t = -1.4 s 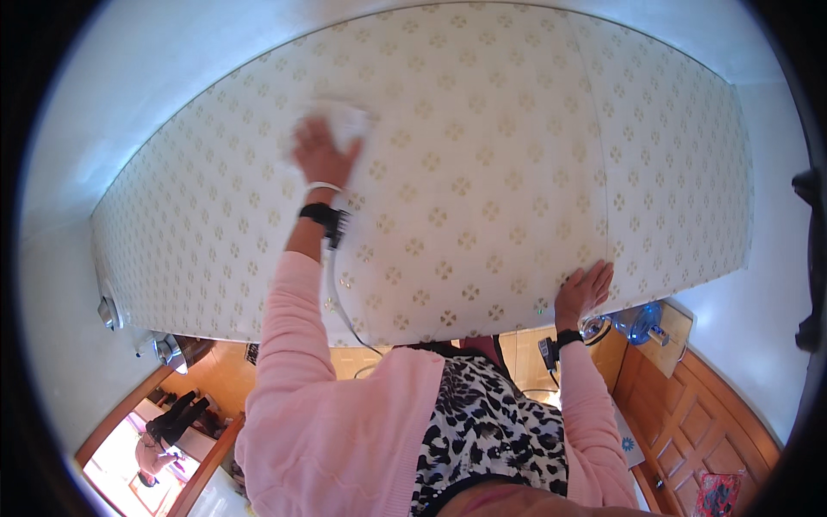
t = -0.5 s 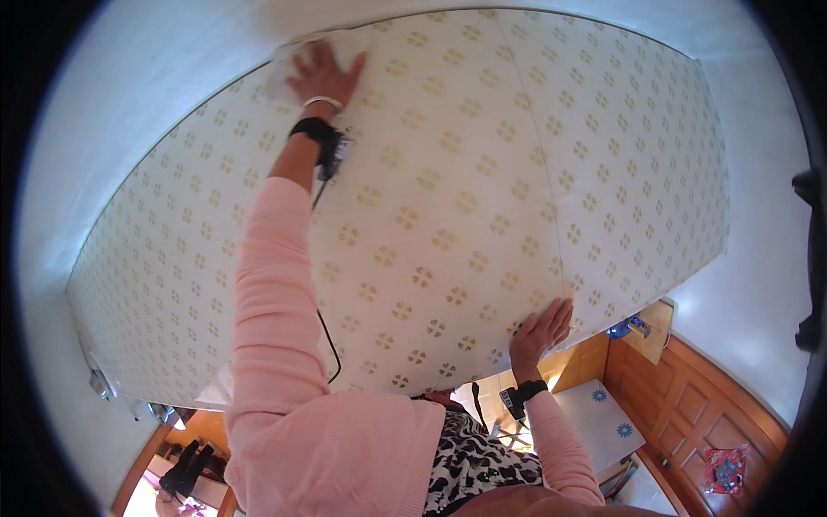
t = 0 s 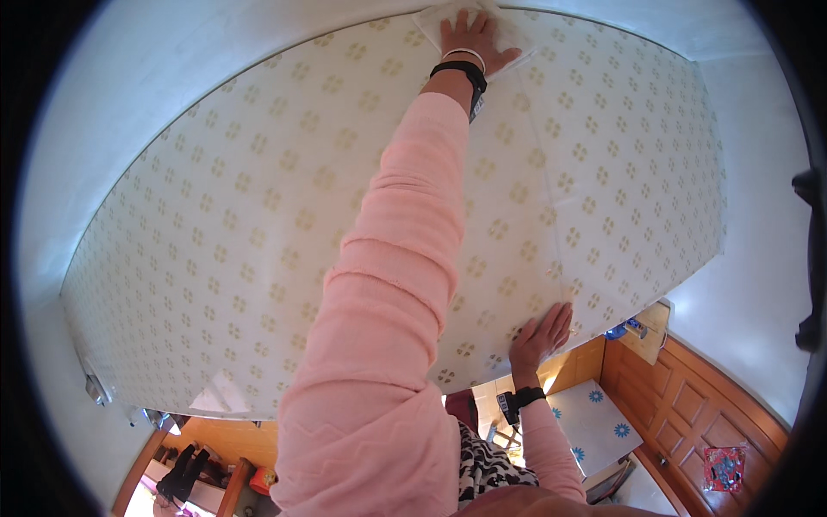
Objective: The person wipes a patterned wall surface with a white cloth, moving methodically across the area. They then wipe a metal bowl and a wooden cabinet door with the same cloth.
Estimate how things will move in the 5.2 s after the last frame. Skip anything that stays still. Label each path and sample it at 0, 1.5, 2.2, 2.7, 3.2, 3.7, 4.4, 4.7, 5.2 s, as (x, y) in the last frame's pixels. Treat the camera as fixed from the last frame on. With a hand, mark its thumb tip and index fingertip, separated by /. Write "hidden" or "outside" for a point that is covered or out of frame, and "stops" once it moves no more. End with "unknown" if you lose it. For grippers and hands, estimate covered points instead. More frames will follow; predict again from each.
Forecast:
white cloth: (473, 34) (395, 209) (481, 303) (594, 281) (552, 294) (573, 308) (679, 260) (701, 247) (699, 247)
left hand: (514, 53)/(489, 15) (445, 231)/(407, 184) (372, 347)/(342, 347) (366, 350)/(336, 349) (365, 350)/(336, 348) (356, 348)/(327, 344) (328, 345)/(303, 342) (349, 309)/(320, 309) (373, 264)/(338, 265)
right hand: (533, 320)/(560, 304) (530, 299)/(557, 285) (450, 312)/(451, 284) (571, 288)/(580, 266) (528, 300)/(533, 280) (545, 312)/(555, 292) (669, 254)/(676, 239) (695, 236)/(703, 227) (693, 238)/(702, 232)

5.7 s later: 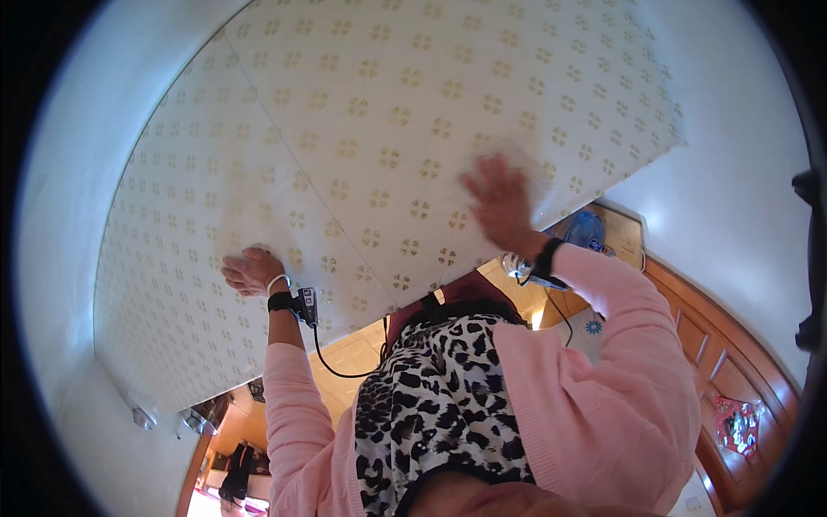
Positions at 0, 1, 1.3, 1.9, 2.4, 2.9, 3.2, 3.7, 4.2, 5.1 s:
white cloth: (507, 177) (649, 85) (618, 35) (503, 114) (589, 82) (327, 205) (369, 100) (611, 88) (339, 41) (588, 38)
left hand: (245, 250)/(226, 258) (239, 267)/(219, 272) (242, 269)/(222, 274) (243, 256)/(223, 262) (252, 251)/(229, 257) (254, 245)/(231, 251) (254, 245)/(230, 251) (256, 248)/(231, 255) stops
right hand: (475, 208)/(469, 177) (636, 79)/(645, 77) (598, 30)/(605, 20) (481, 155)/(464, 127) (557, 73)/(569, 53) (317, 236)/(297, 221) (353, 130)/(342, 105) (598, 78)/(609, 72) (318, 60)/(309, 39) (572, 29)/(584, 17)

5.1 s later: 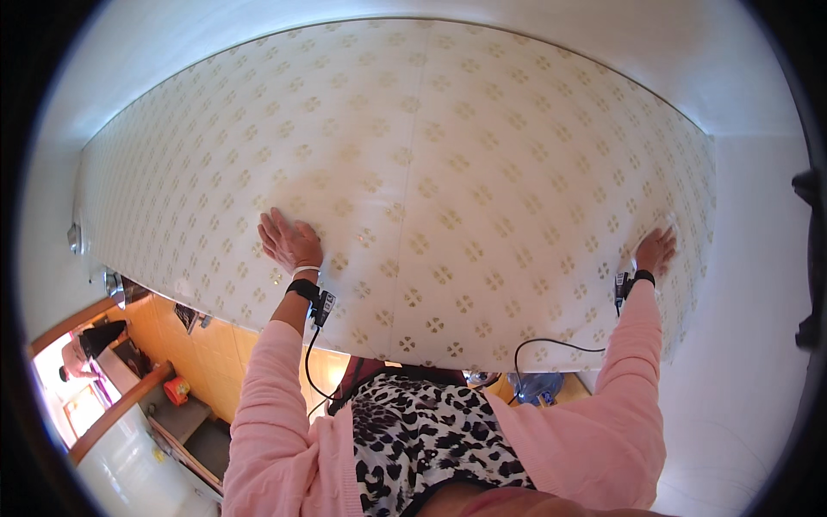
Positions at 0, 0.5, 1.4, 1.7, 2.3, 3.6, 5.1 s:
white cloth: (658, 243) (524, 83) (632, 129) (577, 74) (444, 45) (543, 70) (690, 152)
left hand: (298, 223)/(273, 209) (303, 224)/(276, 208) (305, 229)/(276, 213) (309, 229)/(278, 214) (315, 229)/(282, 214) (292, 231)/(267, 216) (515, 158)/(522, 118)
right hand: (652, 229)/(667, 225) (500, 78)/(511, 59) (622, 116)/(630, 112) (559, 64)/(573, 56) (412, 35)/(432, 20) (533, 73)/(532, 53) (684, 140)/(692, 132)

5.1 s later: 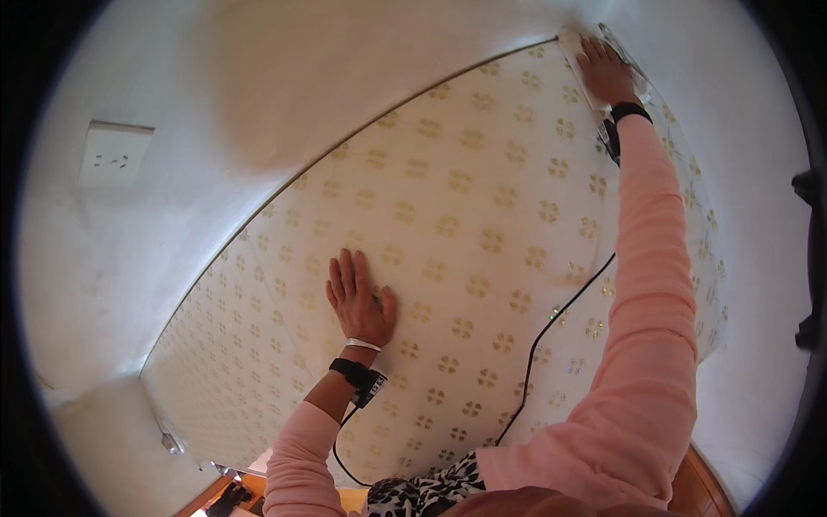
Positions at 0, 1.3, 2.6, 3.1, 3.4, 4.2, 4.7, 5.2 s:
white cloth: (600, 65) (708, 302) (612, 122) (436, 217) (604, 322) (400, 438) (412, 445) (360, 460)
left hand: (384, 292)/(358, 254) (373, 270)/(351, 240) (390, 281)/(362, 249) (376, 271)/(344, 244) (361, 275)/(337, 249) (275, 440)/(265, 439) (271, 443)/(259, 442) (273, 448)/(260, 447)
right hand: (579, 60)/(582, 40) (694, 293)/(710, 272) (570, 121)/(588, 92) (410, 257)/(398, 216) (579, 333)/(597, 302) (386, 445)/(378, 430) (401, 444)/(395, 434) (361, 466)/(344, 454)

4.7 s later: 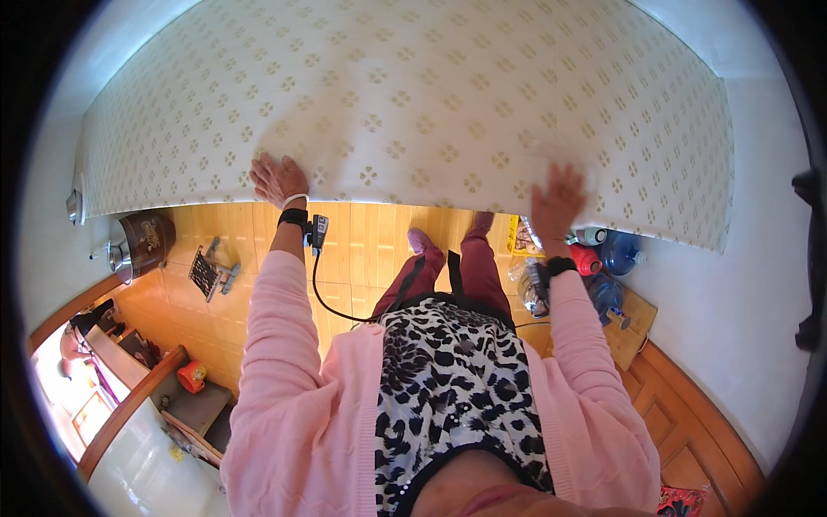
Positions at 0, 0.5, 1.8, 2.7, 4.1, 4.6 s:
white cloth: (560, 184) (488, 182) (583, 174) (384, 170) (326, 80) (501, 145)
left hand: (288, 155)/(264, 151) (288, 162)/(264, 155) (291, 164)/(266, 157) (289, 162)/(264, 155) (297, 163)/(268, 156) (266, 214)/(248, 204)
right hand: (531, 188)/(553, 164) (461, 204)/(466, 169) (559, 182)/(575, 154) (394, 207)/(374, 192) (320, 116)/(310, 92) (468, 137)/(483, 117)

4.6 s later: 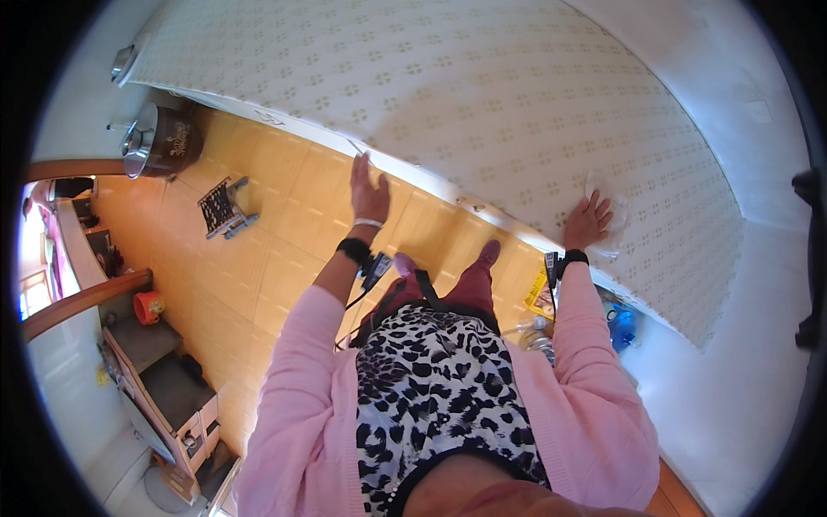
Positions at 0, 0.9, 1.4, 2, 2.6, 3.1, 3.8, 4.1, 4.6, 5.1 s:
white cloth: (600, 217) (385, 135) (372, 110) (273, 73) (217, 68) (203, 63) (171, 61) (155, 64) (172, 65) (205, 72)
left hand: (381, 178)/(364, 157) (278, 218)/(284, 218) (290, 293)/(292, 294) (318, 341)/(316, 341) (230, 286)/(236, 284) (235, 301)/(236, 303) (207, 269)/(214, 270) (187, 250)/(195, 254) (184, 244)/(194, 248) (196, 259)/(205, 264)
right hand: (579, 200)/(594, 191) (394, 169)/(381, 149) (379, 138)/(368, 114) (268, 90)/(262, 74) (213, 84)/(207, 71) (202, 76)/(198, 63) (168, 72)/(164, 61) (153, 71)/(148, 68) (179, 74)/(182, 70) (208, 82)/(213, 79)

